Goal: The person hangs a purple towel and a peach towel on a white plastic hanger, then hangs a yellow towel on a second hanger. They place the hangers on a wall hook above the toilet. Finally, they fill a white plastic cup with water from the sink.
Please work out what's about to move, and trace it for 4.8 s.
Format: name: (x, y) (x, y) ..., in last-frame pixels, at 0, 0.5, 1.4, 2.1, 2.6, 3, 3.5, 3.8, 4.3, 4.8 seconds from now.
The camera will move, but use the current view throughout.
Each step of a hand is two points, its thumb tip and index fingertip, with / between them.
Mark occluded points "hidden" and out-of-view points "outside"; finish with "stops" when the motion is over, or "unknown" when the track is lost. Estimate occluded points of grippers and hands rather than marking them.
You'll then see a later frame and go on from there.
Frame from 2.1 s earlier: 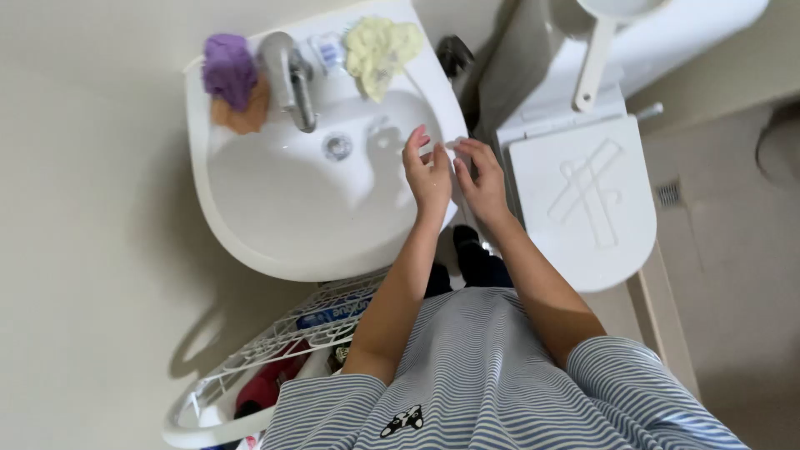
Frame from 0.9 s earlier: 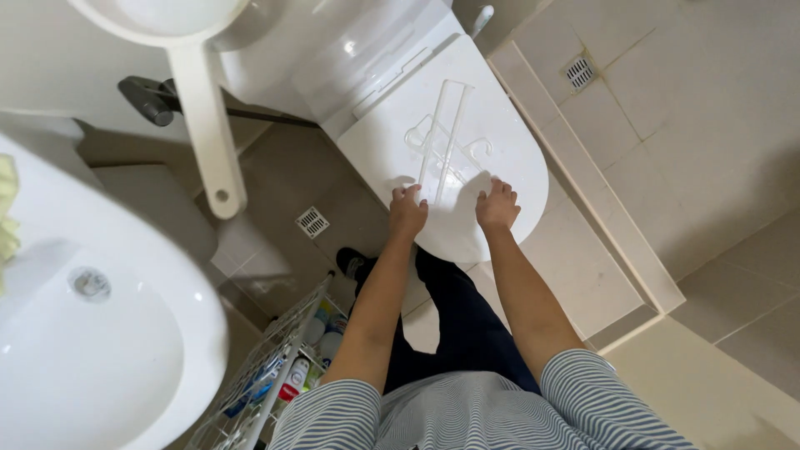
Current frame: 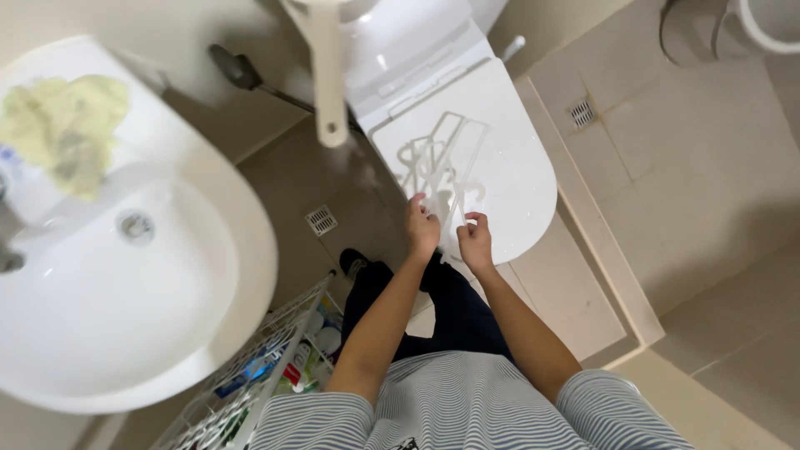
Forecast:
white plastic hanger: (432, 160) (343, 164) outside outside outside outside outside outside outside (273, 164)
white plastic hanger: (462, 181) (372, 165) outside outside outside stops
purple towel: outside outside outside outside outside outside outside outside outside (327, 281)
left hand: (430, 215)/(425, 197) (325, 233)/(322, 210) outside outside outside outside outside outside outside (297, 323)/(304, 298)
right hand: (462, 228)/(467, 218) (387, 220)/(390, 205) outside outside outside outside outside outside outside (319, 360)/(328, 264)

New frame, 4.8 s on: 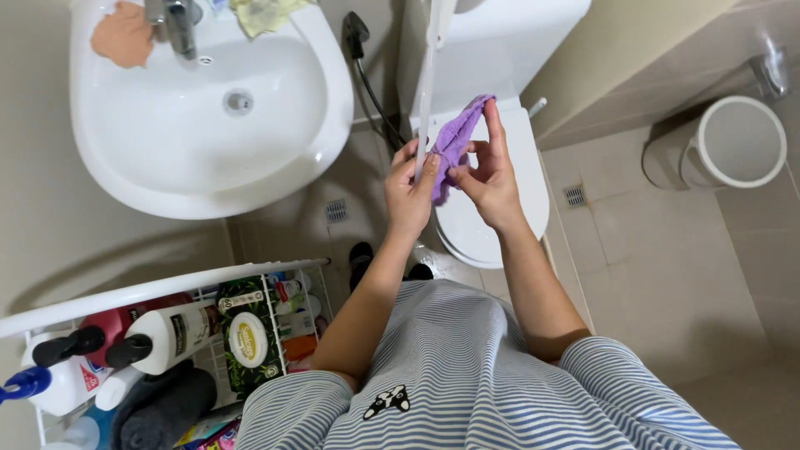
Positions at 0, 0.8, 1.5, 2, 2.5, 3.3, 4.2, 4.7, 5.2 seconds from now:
white plastic hanger: (429, 77) (467, 91) (462, 83) (473, 78) (472, 73) (496, 87) (514, 88) (500, 80) (477, 61)
purple towel: (455, 144) (470, 163) (458, 168) (441, 159) (463, 170) (465, 172) (464, 172) (465, 164) (452, 152)
left hand: (435, 159)/(436, 153) (464, 179)/(457, 167) (436, 153)/(437, 146) (445, 156)/(439, 151) (451, 154)/(453, 138) (467, 166)/(464, 145) (463, 153)/(469, 150) (457, 144)/(460, 139) (434, 123)/(437, 122)
right hand: (453, 175)/(489, 102) (479, 167)/(492, 157) (512, 164)/(520, 158) (455, 165)/(461, 151) (475, 160)/(474, 149) (485, 150)/(489, 143) (476, 149)/(479, 148) (475, 178)/(483, 156) (483, 180)/(494, 175)

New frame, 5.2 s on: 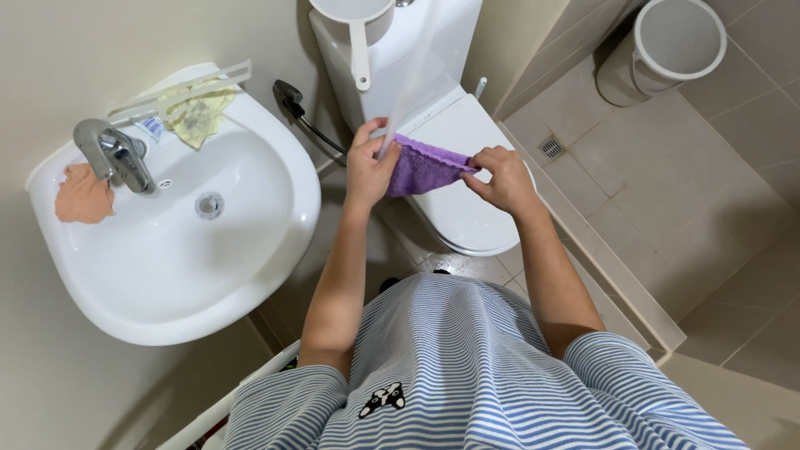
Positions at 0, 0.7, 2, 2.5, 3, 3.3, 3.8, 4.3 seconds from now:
white plastic hanger: (411, 72) (472, 104) (483, 147) (478, 144) (482, 148) (485, 150) (478, 161) (482, 167)
purple towel: (425, 169) (463, 159) (463, 174) (461, 185) (460, 183) (463, 167) (456, 170) (439, 182)
left hand: (397, 145)/(399, 142) (432, 171)/(433, 157) (461, 214)/(470, 198) (467, 176)/(456, 165) (460, 171)/(457, 170) (458, 164)/(455, 154) (448, 137)/(455, 133) (426, 148)/(437, 141)
right hand: (464, 178)/(473, 169) (473, 126)/(492, 105) (462, 138)/(469, 135) (460, 137)/(475, 124) (465, 140)/(481, 127) (472, 136)/(480, 128) (472, 150)/(480, 133) (479, 151)/(481, 136)

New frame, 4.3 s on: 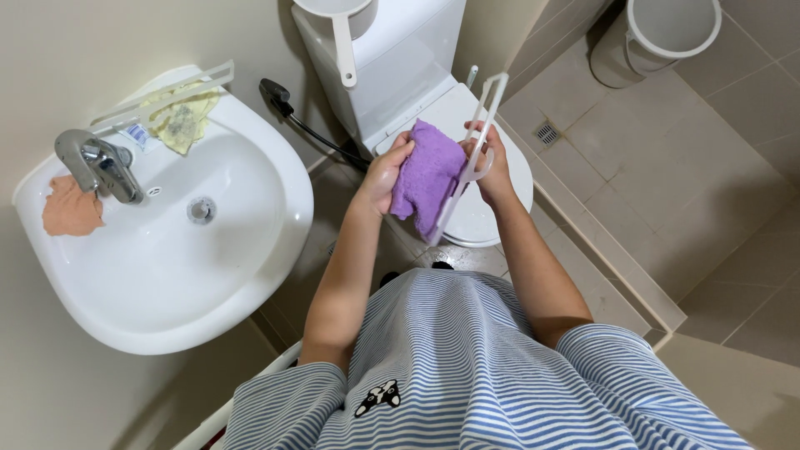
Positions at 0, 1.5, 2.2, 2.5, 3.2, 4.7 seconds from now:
white plastic hanger: (470, 157) (456, 124) (448, 102) (438, 107) (371, 172) (340, 167)
purple towel: (428, 175) (454, 165) (464, 117) (435, 110) (365, 145) (328, 136)
peach towel: (72, 207) (72, 207) (72, 207) (72, 207) (72, 207) (135, 243)
left hand: (411, 142)/(422, 134) (413, 167)/(421, 167) (414, 167)/(415, 163) (414, 171)/(413, 165) (337, 201)/(335, 201) (140, 237)/(148, 226)
right hand: (465, 142)/(467, 127) (472, 126)/(469, 133) (499, 89)/(509, 83) (431, 138)/(426, 141) (368, 170)/(371, 176) (336, 179)/(333, 180)

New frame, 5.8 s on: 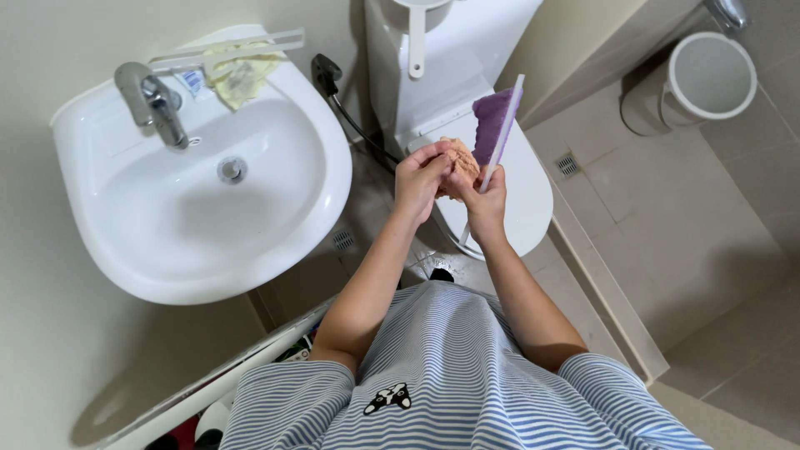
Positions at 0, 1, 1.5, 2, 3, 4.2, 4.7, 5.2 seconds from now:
white plastic hanger: (495, 157) (552, 144) (591, 157) (591, 181) (537, 169) (552, 161) (544, 158) (515, 157)
purple towel: (492, 124) (555, 109) (600, 126) (604, 159) (544, 137) (541, 130) (533, 125) (498, 114)
peach towel: (458, 165) (490, 183) (505, 182) (480, 194) (510, 171) (476, 171) (494, 172) (501, 181)
left hand: (446, 158)/(448, 146) (456, 171)/(459, 159) (433, 183)/(430, 185) (411, 147)/(414, 157) (503, 181)/(502, 162) (443, 134)/(443, 138) (470, 146)/(478, 140) (500, 154)/(505, 147)
right hand: (458, 177)/(478, 174) (519, 162)/(530, 164) (561, 156)/(572, 155) (567, 171)/(582, 176) (514, 170)/(521, 169) (519, 173)/(533, 172) (513, 178)/(536, 176) (493, 192)/(505, 184)

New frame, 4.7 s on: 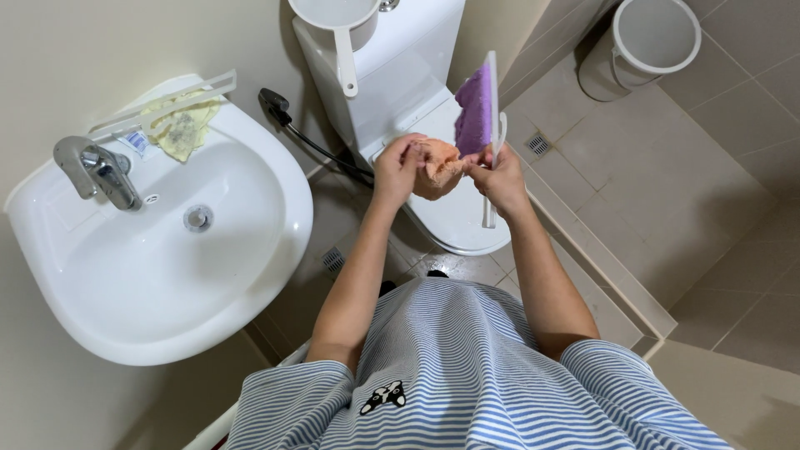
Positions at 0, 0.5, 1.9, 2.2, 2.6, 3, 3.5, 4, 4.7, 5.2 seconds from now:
white plastic hanger: (492, 140) (462, 146) (455, 168) (453, 169) (452, 178) (448, 177) (440, 181) (430, 157) (429, 138) (447, 121)
purple towel: (474, 110) (435, 108) (429, 122) (439, 122) (426, 130) (429, 133) (433, 136) (452, 112) (434, 101) (469, 86)
peach towel: (438, 167) (445, 175) (444, 195) (448, 191) (441, 197) (458, 170) (465, 176) (466, 159) (461, 182) (449, 178)
left hand: (418, 144)/(424, 137) (449, 145)/(453, 137) (451, 155)/(453, 146) (447, 146)/(459, 152) (449, 154)/(455, 167) (438, 158)/(443, 150) (443, 166)/(451, 160) (443, 133)/(440, 111) (433, 110)/(431, 69) (457, 114)/(455, 68)
right hand: (468, 166)/(489, 159) (450, 185)/(459, 174) (460, 153)/(459, 155) (459, 154)/(458, 161) (458, 159)/(458, 162) (480, 152)/(476, 154) (500, 133)/(495, 134) (510, 136)/(502, 132) (502, 152)/(491, 144) (496, 166)/(487, 164)

